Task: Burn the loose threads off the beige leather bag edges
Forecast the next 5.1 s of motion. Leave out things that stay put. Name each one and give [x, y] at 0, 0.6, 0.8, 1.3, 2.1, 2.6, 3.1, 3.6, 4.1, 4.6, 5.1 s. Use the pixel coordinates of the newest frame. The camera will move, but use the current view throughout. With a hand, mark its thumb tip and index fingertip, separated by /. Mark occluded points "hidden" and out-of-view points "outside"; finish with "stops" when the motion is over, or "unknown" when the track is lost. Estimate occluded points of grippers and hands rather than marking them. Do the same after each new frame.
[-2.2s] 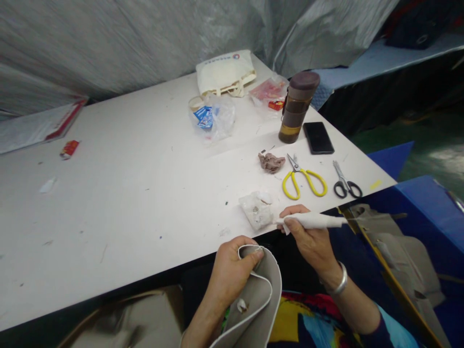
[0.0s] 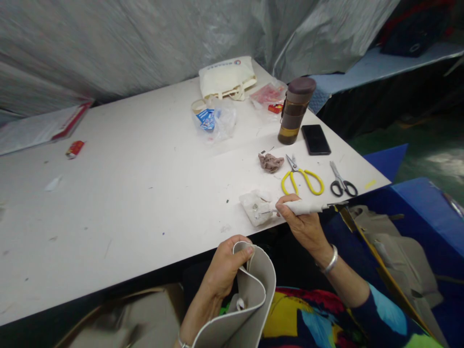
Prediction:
white thread burner pen: [302, 207] [298, 210] [301, 206] [299, 205] [301, 208] [304, 209] [296, 208] [296, 207] [293, 230] [291, 235] [290, 233]
beige leather bag: [245, 304] [242, 303] [243, 303] [243, 303] [241, 304] [244, 298] [252, 286] [247, 298] [248, 309] [241, 309] [243, 311]
right hand: [280, 204]/[280, 209] [276, 208]/[277, 211] [279, 204]/[279, 209] [277, 205]/[277, 209] [279, 206]/[279, 210] [280, 205]/[280, 210] [273, 206]/[274, 210] [273, 207]/[274, 209] [269, 235]/[270, 241] stops

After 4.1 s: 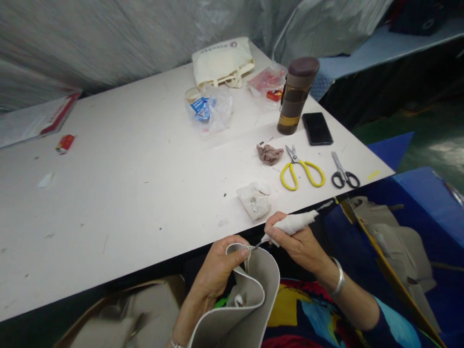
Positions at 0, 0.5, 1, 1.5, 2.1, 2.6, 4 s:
white thread burner pen: [292, 224] [290, 229] [289, 227] [286, 226] [299, 238] [272, 289] hidden
beige leather bag: [245, 304] [239, 304] [240, 306] [241, 306] [246, 317] outside outside
left hand: [254, 250]/[248, 252] [251, 246]/[247, 248] [251, 247]/[246, 247] [251, 246]/[247, 248] [248, 250]/[246, 254] [238, 271]/[241, 277] [243, 304]/[259, 280]
right hand: [267, 230]/[268, 236] [264, 234]/[264, 238] [263, 230]/[265, 236] [262, 229]/[264, 236] [267, 236]/[262, 233] [239, 298]/[242, 260] outside

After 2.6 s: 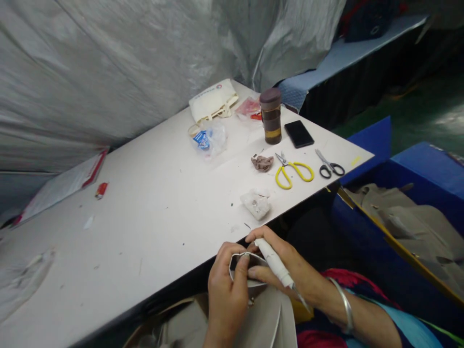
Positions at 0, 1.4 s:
white thread burner pen: [274, 262] outside
beige leather bag: [265, 309] outside
left hand: [247, 255]/[250, 259] [248, 267]/[262, 256]
right hand: [250, 272]/[248, 245] [325, 307]/[341, 316]

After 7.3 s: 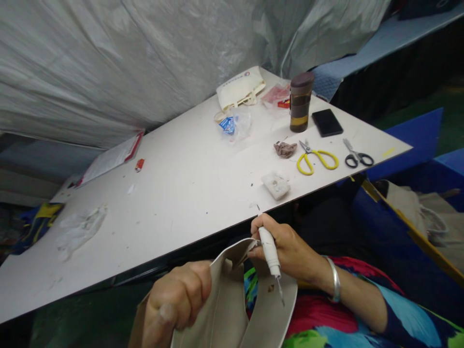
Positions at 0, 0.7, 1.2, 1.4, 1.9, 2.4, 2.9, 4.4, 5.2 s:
white thread burner pen: [270, 250] [279, 278] [278, 258] [282, 264] [279, 257] [307, 220] [321, 187] [313, 178] [307, 199]
beige leather bag: [239, 304] [243, 321] [253, 309] [254, 311] [256, 307] [251, 277] [268, 249] [271, 247] [275, 254]
left hand: [163, 329]/[181, 330] outside/[167, 336] [254, 283]/[253, 249] [260, 274]/[260, 250] [261, 253]/[262, 247] [240, 234]/[239, 241] [264, 213]/[262, 219] [275, 217]/[272, 222] [283, 222]/[279, 227]
right hand: [251, 254]/[258, 242] [253, 271]/[257, 270] [257, 254]/[260, 249] [258, 255]/[260, 254] [256, 249]/[259, 251] [285, 215]/[274, 206] [297, 185]/[299, 184] [290, 179]/[291, 181] [287, 203]/[288, 211]

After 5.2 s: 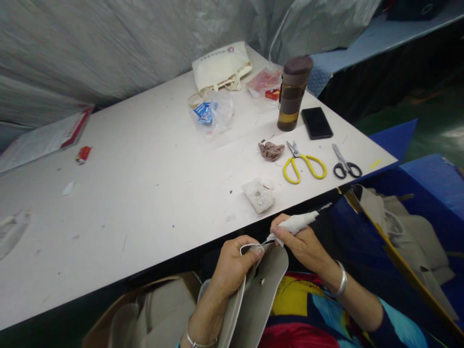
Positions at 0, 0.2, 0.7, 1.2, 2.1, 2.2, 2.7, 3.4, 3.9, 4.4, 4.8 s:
white thread burner pen: [296, 223] [291, 221] [297, 207] [300, 190] [280, 216] [277, 219] [271, 220] [268, 265] [254, 304] [268, 310] [259, 305]
beige leather bag: [255, 295] [256, 294] [255, 290] [246, 282] [241, 292] [240, 293] [242, 296] [235, 311] outside outside outside
left hand: [266, 250]/[261, 253] [266, 252]/[261, 256] [264, 256]/[259, 258] [244, 236]/[239, 242] [240, 241]/[236, 242] [239, 243]/[236, 243] [240, 242]/[236, 244] [230, 251]/[226, 251] [225, 279]/[221, 280] [240, 297]/[233, 294] [243, 295]/[236, 284]
right hand: [272, 227]/[273, 234] [269, 230]/[272, 238] [277, 216]/[274, 220] [278, 190]/[277, 194] [260, 218]/[260, 225] [256, 223]/[256, 229] [251, 226]/[251, 232] [247, 259]/[240, 246] [230, 304]/[230, 291] [234, 316]/[241, 292] [240, 293]/[237, 291]

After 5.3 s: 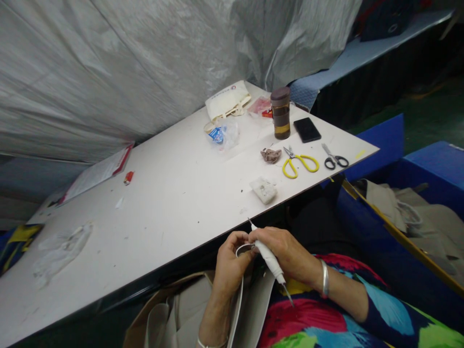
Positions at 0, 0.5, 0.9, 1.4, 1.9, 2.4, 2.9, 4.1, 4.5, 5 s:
white thread burner pen: [268, 257] [266, 253] [269, 248] [274, 243] [276, 242] [277, 241] [277, 242] [277, 242] [277, 240] [293, 234]
beige leather bag: [252, 300] [230, 270] [230, 271] [235, 262] [234, 261] [235, 261] [234, 261] [234, 259] [234, 258] hidden
left hand: [258, 251]/[251, 242] [173, 270]/[175, 267] [209, 326]/[214, 311] [228, 299]/[232, 289] [227, 295]/[230, 288] stops
right hand: [257, 250]/[251, 248] [260, 245]/[250, 243] [260, 245]/[255, 242] [265, 245]/[260, 239] [269, 245]/[262, 237] [268, 245]/[263, 237] [267, 245]/[263, 239] [263, 242]/[262, 239] [261, 240]/[263, 238] [269, 225]/[271, 223]

